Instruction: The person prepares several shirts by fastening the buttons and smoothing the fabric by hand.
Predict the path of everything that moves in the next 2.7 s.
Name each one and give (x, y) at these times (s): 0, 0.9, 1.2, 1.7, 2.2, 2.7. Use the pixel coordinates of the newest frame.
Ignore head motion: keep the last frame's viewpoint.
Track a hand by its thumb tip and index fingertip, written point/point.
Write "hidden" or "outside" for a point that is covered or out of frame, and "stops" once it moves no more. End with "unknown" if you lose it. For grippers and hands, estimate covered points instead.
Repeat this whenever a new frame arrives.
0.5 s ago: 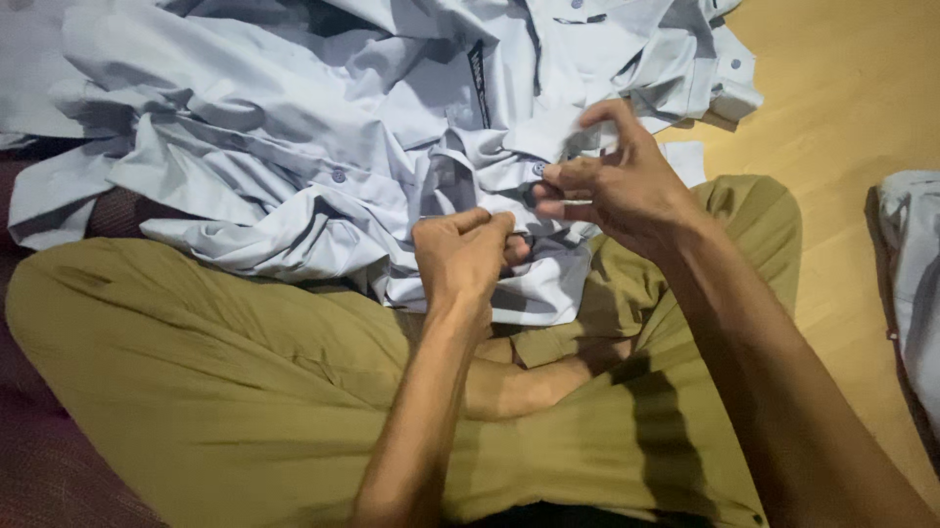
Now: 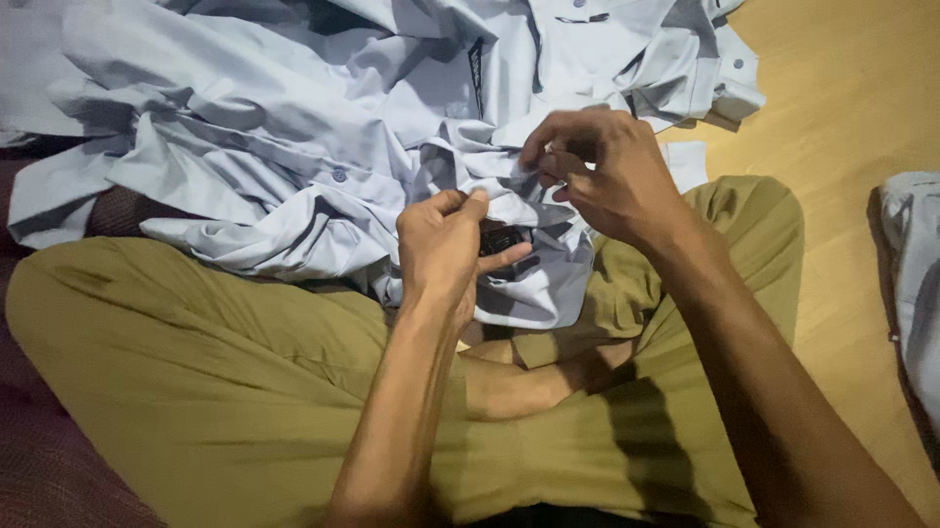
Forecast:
light blue shirt with black patch: (492, 188) (492, 172) (494, 167) (491, 165) (492, 169) (494, 175)
left hand: (482, 197)/(491, 204) (496, 173)/(511, 195) (518, 176)/(500, 177) (511, 169)/(507, 167) (500, 176)/(504, 164) (514, 177)/(507, 165)
right hand: (540, 158)/(525, 157) (517, 173)/(514, 175) (517, 161)/(515, 147) (523, 163)/(514, 158) (523, 163)/(515, 151) (524, 180)/(524, 164)

